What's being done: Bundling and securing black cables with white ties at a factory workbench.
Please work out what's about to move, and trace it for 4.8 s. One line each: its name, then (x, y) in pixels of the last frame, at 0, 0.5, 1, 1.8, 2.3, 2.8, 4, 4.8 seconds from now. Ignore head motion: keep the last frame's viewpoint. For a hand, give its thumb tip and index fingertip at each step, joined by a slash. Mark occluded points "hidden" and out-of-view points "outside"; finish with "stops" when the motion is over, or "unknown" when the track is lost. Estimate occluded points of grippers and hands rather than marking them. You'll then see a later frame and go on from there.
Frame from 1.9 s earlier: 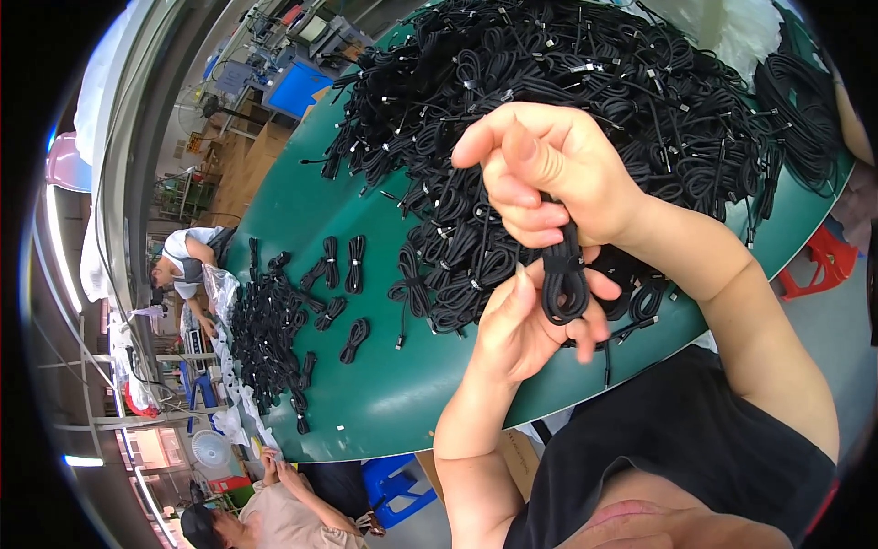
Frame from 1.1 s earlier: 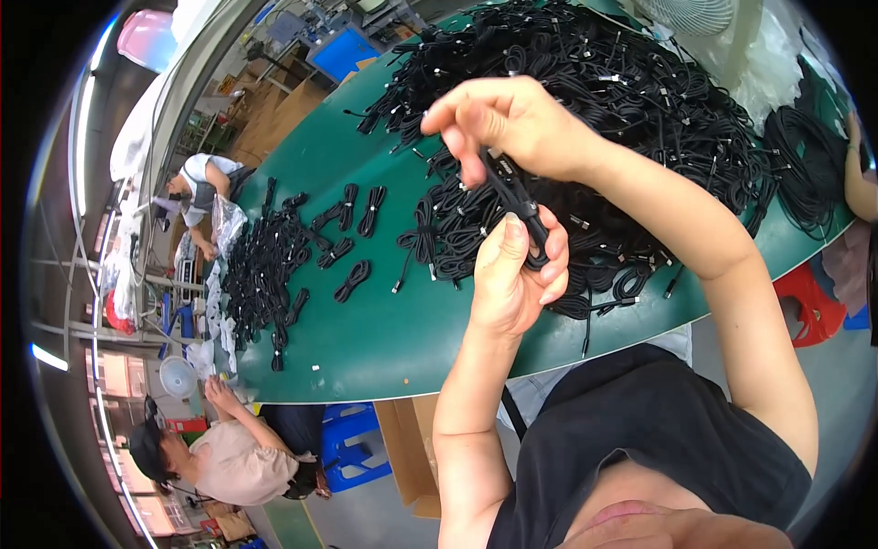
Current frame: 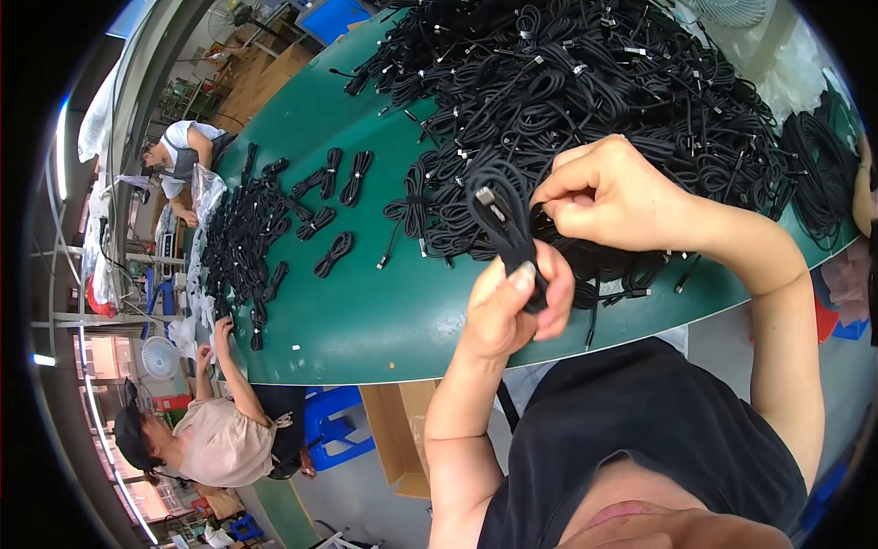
coiled black cable bundle: (510, 236) (486, 222) (468, 220) (318, 222) stops
coiled black cable bundle: (414, 200) (414, 200) (414, 200) (375, 177) (446, 115) (475, 116) (496, 125) (518, 119)
left hand: (519, 271)/(546, 268) (503, 234)/(515, 236) (480, 236)/(451, 217) (395, 189)/(377, 185) (423, 124)/(464, 90) (463, 130)/(490, 97) (508, 152)/(504, 124) (520, 137)/(516, 115)
right hand: (557, 208)/(545, 205) (551, 219)/(532, 216) (541, 274)/(520, 245) (563, 246)/(545, 223) (516, 165)/(529, 154) (531, 160)/(533, 137) (539, 151)/(542, 129) (553, 149)/(561, 136)

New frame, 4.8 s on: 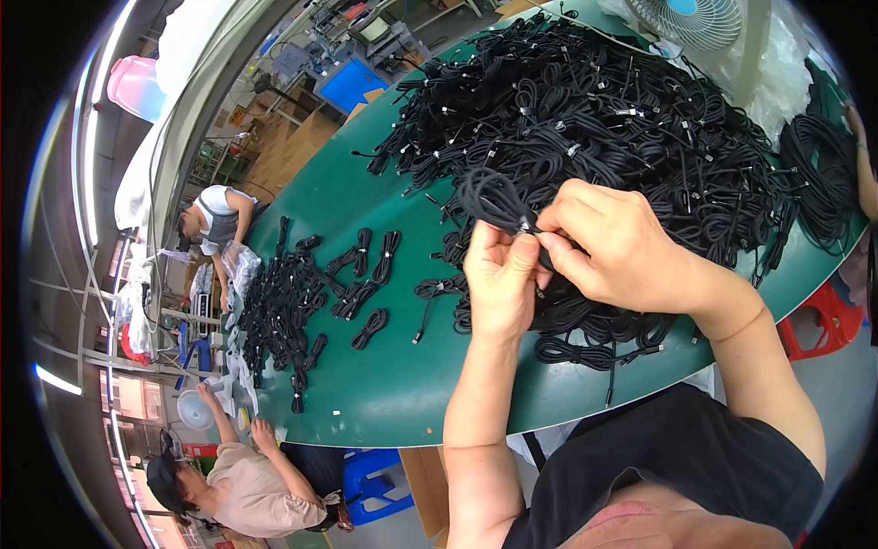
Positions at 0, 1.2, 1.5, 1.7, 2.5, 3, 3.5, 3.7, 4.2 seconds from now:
coiled black cable bundle: (519, 222) (555, 399) (526, 428) (407, 369) (364, 326) stops
coiled black cable bundle: hidden hidden hidden hidden (499, 302) (493, 257) (504, 267) stops
left hand: (524, 233)/(521, 209) (561, 416)/(572, 386) (531, 434)/(538, 412) (421, 387)/(427, 370) (490, 311)/(501, 278) (487, 273)/(500, 241) (502, 275)/(503, 251) (508, 277)/(513, 254) (506, 279)/(507, 258)
right hand: (553, 243)/(559, 230) (511, 331)/(499, 332) (497, 404)/(492, 383) (536, 330)/(531, 310) (560, 328)/(551, 297) (550, 286)/(554, 277) (556, 263)/(563, 255) (548, 277)/(558, 267) (551, 278)/(552, 269)

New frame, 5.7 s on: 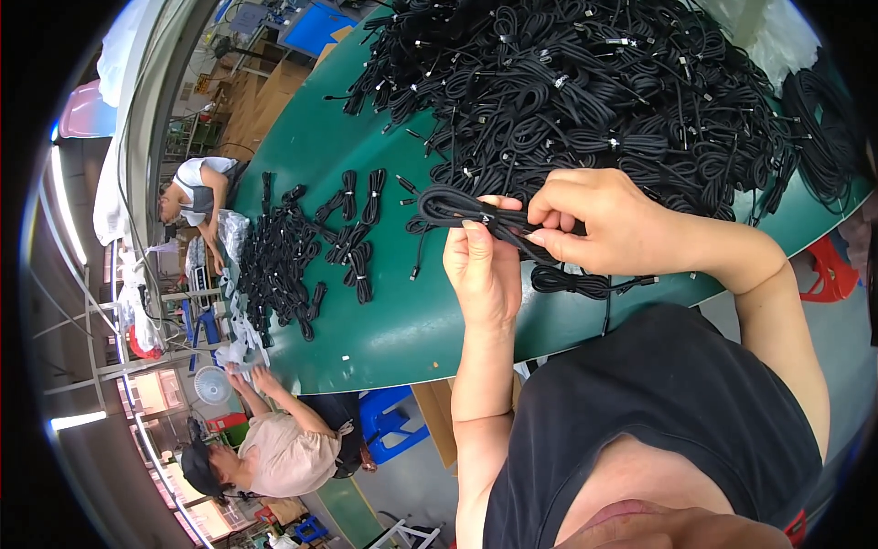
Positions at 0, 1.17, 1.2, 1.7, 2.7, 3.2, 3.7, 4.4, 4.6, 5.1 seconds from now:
coiled black cable bundle: (486, 218) (521, 250) (516, 247) (512, 259) (466, 253) (478, 240) (531, 259) (535, 249) (536, 260) (355, 259)
left hand: (470, 227)/(495, 202) (454, 226)/(531, 221) (444, 228)/(525, 219) (486, 230)/(531, 218) (494, 267)/(479, 231) (501, 252)/(497, 224) (526, 286)/(564, 244) (576, 297)/(534, 236) (557, 299)/(544, 257) (380, 284)/(397, 262)
right hand: (546, 235)/(552, 220) (533, 245)/(524, 193) (534, 246)/(527, 195) (528, 240)/(539, 221) (550, 242)/(546, 227) (562, 253)/(548, 233) (525, 249)/(510, 220) (559, 203)/(558, 196) (555, 217)/(555, 214) (539, 233)/(518, 213)

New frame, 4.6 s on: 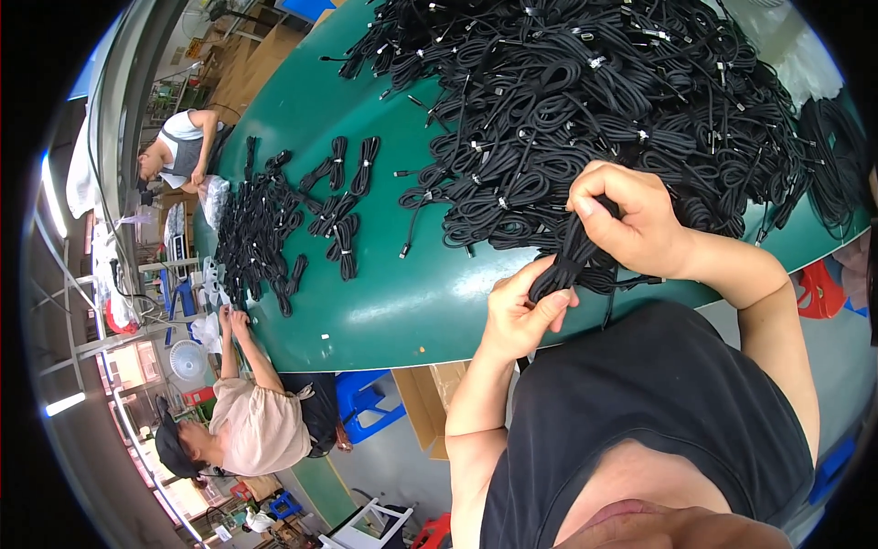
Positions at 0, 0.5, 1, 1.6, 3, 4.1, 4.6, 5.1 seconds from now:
coiled black cable bundle: (571, 257) (347, 234) (361, 249) stops
coiled black cable bundle: hidden hidden (518, 238) (475, 248) (505, 235) (552, 219) (504, 226) (502, 232)
left hand: (565, 294)/(553, 247) (369, 263)/(390, 240) (489, 237)/(498, 219) (462, 266)/(454, 206) (499, 255)/(479, 206) (527, 259)/(527, 210) (477, 247)/(483, 187) (514, 255)/(498, 212)
right hand: (578, 207)/(578, 204) (549, 221)/(530, 197) (556, 235)/(554, 220) (554, 261)/(548, 240) (564, 245)/(565, 231) (554, 242)/(534, 156) (554, 258)/(530, 239) (577, 265)/(576, 257)

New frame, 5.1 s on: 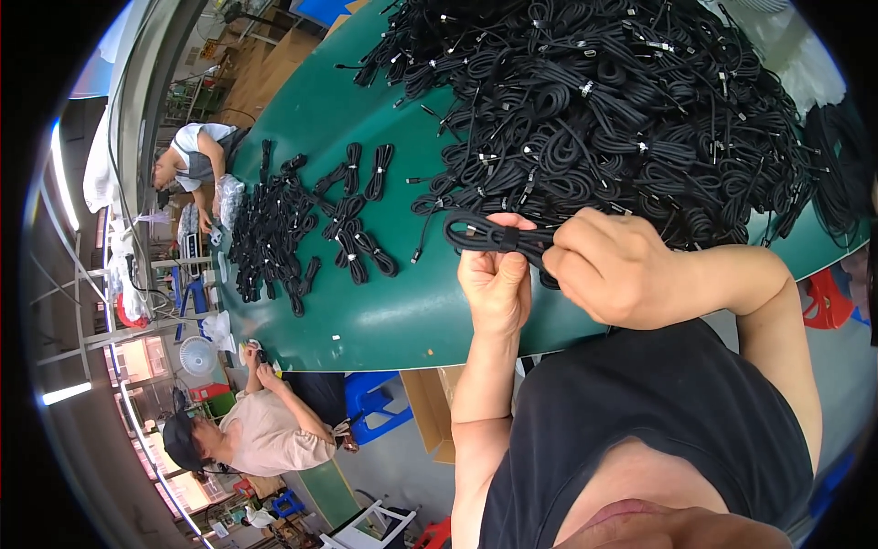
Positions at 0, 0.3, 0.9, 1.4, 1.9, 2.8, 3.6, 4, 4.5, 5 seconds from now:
coiled black cable bundle: (508, 239) (517, 244) (520, 247) (511, 250) (532, 274) hidden hidden hidden hidden hidden
coiled black cable bundle: hidden hidden hidden hidden hidden (359, 243) (470, 158) (506, 160) (500, 161) (541, 167)
left hand: (519, 261)/(505, 220) (538, 267)/(518, 229) (532, 265)/(514, 229) (508, 271)/(502, 221) (477, 277)/(486, 263) (385, 242)/(381, 240) (454, 171)/(470, 130) (513, 190)/(511, 143) (493, 179)/(507, 144) (480, 185)/(517, 134)
right hand: (579, 272)/(577, 263) (574, 258)/(572, 249) (578, 255)/(572, 242) (562, 261)/(545, 227) (570, 285)/(556, 257) (566, 291)/(548, 262) (531, 172)/(530, 144) (545, 191)/(551, 179) (547, 190)/(551, 173) (564, 135)/(558, 101)

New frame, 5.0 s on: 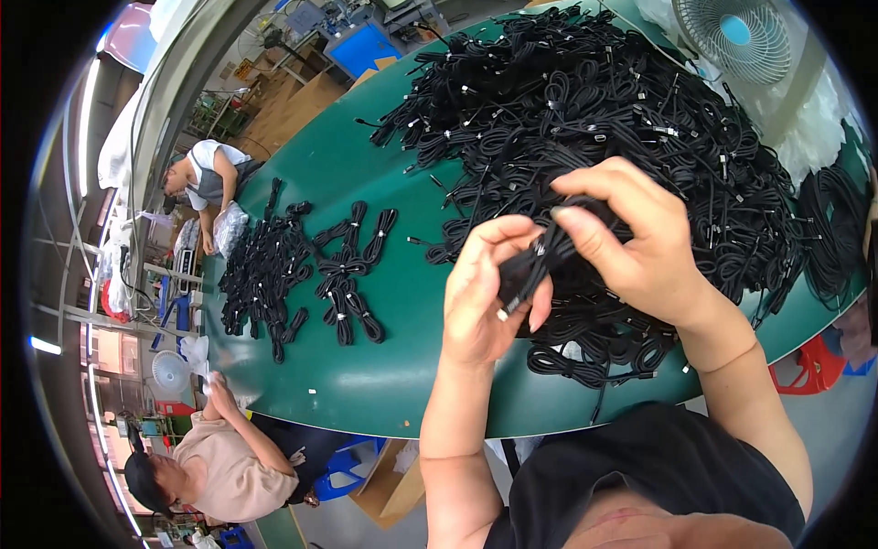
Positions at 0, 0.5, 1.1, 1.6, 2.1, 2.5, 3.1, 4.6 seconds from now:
coiled black cable bundle: (543, 251) (533, 236) (535, 230) (477, 235) (491, 246) (496, 240) (506, 269) (353, 232)
left hand: (482, 264)/(523, 215) (475, 296)/(490, 228) (499, 276)/(493, 228) (460, 249)/(477, 215) (486, 257)/(481, 225) (490, 256)/(485, 219) (435, 262)/(478, 238) (441, 249)/(434, 225)
right hand: (569, 220)/(567, 186) (578, 185)/(557, 191) (587, 164)/(555, 183) (526, 304)/(513, 268) (559, 264)/(563, 249) (542, 257)/(547, 208) (537, 275)/(511, 244) (539, 196)/(515, 183)

